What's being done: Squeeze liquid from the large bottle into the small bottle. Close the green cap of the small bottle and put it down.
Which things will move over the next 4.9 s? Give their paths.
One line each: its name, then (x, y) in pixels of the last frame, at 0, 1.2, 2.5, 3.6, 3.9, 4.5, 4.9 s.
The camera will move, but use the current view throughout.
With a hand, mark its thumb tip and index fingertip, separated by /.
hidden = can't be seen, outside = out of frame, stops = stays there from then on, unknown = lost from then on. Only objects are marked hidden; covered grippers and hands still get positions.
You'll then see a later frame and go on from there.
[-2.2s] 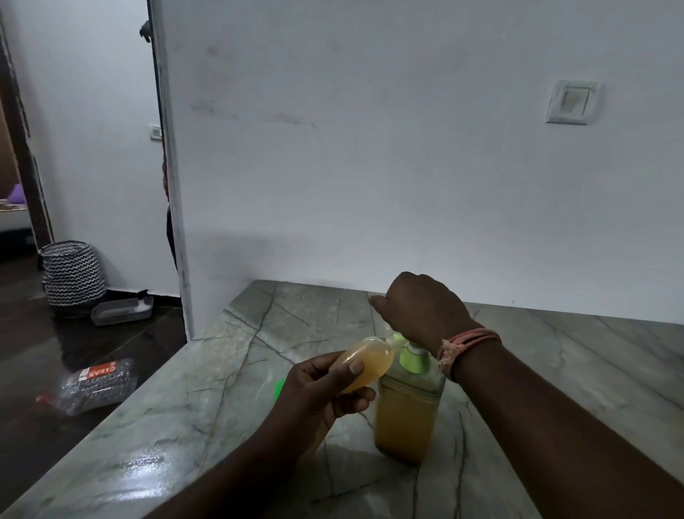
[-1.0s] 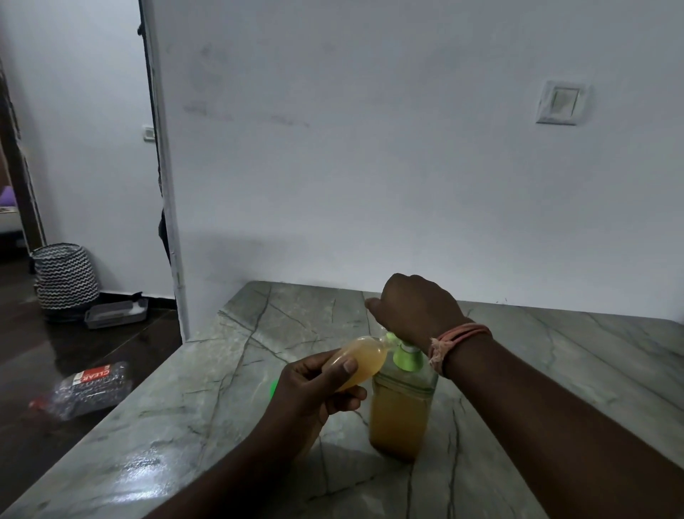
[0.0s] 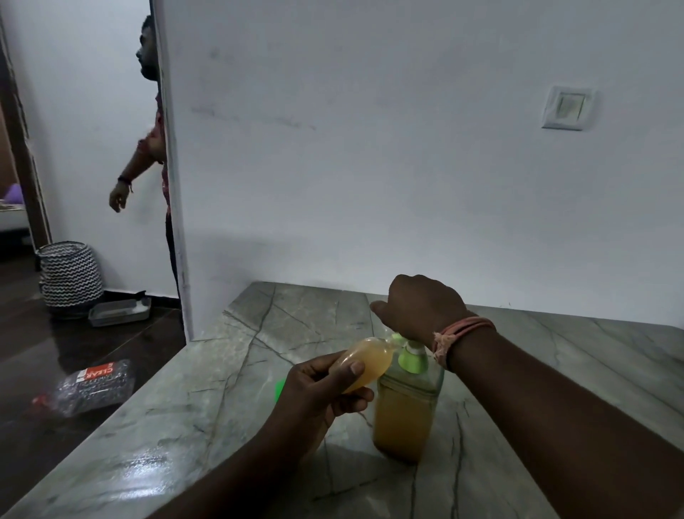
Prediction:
small oval bottle of yellow liquid: (363, 364) (363, 364) (280, 321) (302, 326) stops
green bottle cap: (280, 390) (280, 390) (288, 272) (303, 292) stops
left hand: (362, 367)/(366, 352) (359, 370)/(369, 360) (274, 321)/(277, 314) (291, 325)/(301, 316) (290, 324)/(303, 316) (309, 333)/(299, 310) (299, 332)/(296, 316)
right hand: (375, 298)/(400, 303) (393, 273)/(411, 290) (286, 279)/(291, 260) (310, 291)/(299, 286) (305, 293)/(292, 274) (313, 282)/(331, 304) (293, 292)/(306, 295)

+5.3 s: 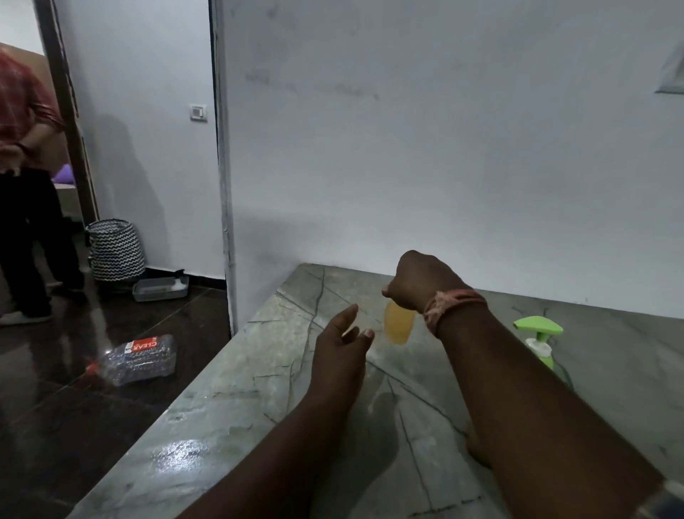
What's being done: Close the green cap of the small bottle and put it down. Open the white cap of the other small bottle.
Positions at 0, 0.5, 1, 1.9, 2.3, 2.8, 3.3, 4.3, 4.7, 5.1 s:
green bottle cap: (397, 281) (400, 289) (403, 297) stops
small clear bottle: hidden hidden (463, 333) (405, 317) (401, 335) (396, 336) (364, 330) (357, 310) (446, 359) (457, 358)
white bottle cap: hidden hidden (469, 308) (418, 282) (413, 284) (406, 287) (397, 291) hidden hidden hidden
left hand: (370, 330)/(357, 301) (366, 345)/(373, 314) (365, 350)/(378, 318) (396, 313)/(403, 303) (390, 318)/(427, 347) (384, 314)/(423, 345) (364, 306)/(405, 348) (351, 301)/(376, 306) (457, 356)/(458, 350) (481, 364)/(473, 351)
right hand: (392, 285)/(402, 284) (391, 294)/(402, 297) (447, 288)/(472, 275) (404, 270)/(425, 283) (402, 285)/(420, 309) (398, 286)/(415, 301) (395, 275)/(377, 272) (384, 337)/(390, 333) (520, 252)/(524, 293) (514, 288)/(490, 323)

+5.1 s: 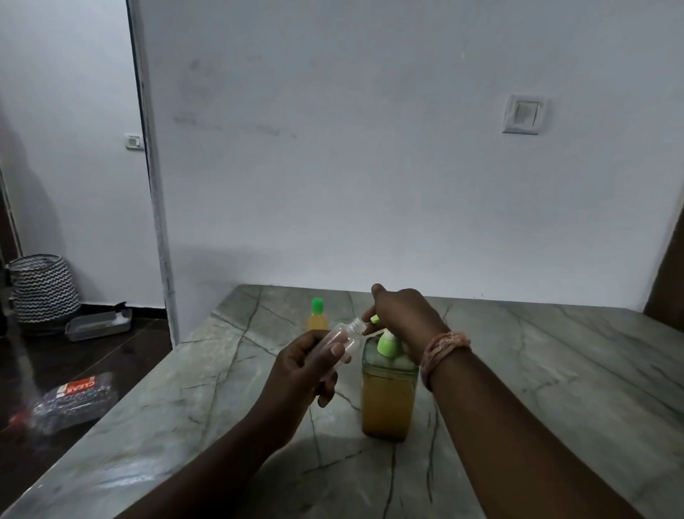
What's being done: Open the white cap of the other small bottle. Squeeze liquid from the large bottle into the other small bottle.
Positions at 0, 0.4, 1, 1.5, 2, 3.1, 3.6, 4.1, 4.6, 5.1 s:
left hand: (341, 345)/(346, 339) (344, 346)/(348, 336) (325, 335)/(339, 326) (321, 334)/(339, 329) (320, 333)/(342, 329) (309, 328)/(346, 345) (314, 330)/(343, 347) (313, 331)/(346, 342) (316, 331)/(343, 341) (314, 330)/(340, 344)
right hand: (378, 289)/(365, 318) (375, 285)/(361, 310) (374, 285)/(368, 305) (370, 300)/(366, 313) (366, 301)/(360, 313) (373, 306)/(372, 318) (366, 301)/(364, 319) (369, 305)/(366, 322) (373, 304)/(373, 315) (357, 297)/(357, 313)

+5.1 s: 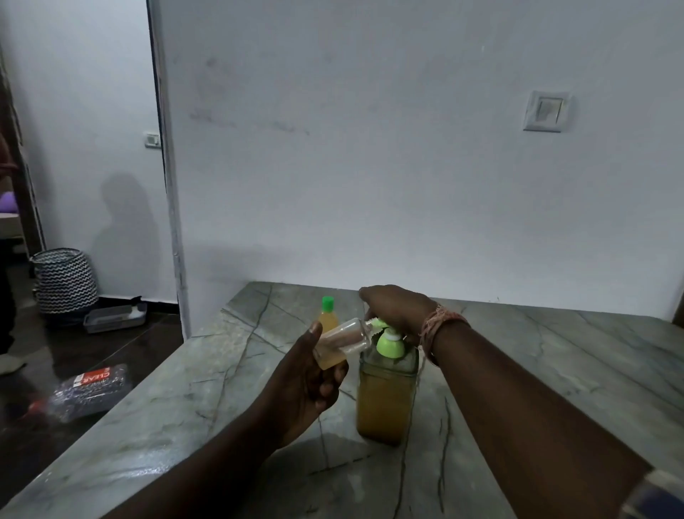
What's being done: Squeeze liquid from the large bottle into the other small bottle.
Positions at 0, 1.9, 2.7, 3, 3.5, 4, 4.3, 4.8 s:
right hand: (367, 297)/(367, 312) (382, 296)/(375, 310) (383, 295)/(378, 310) (386, 304)/(381, 314) (384, 304)/(380, 317) (384, 305)/(381, 317) (383, 300)/(379, 314) (389, 302)/(388, 315)

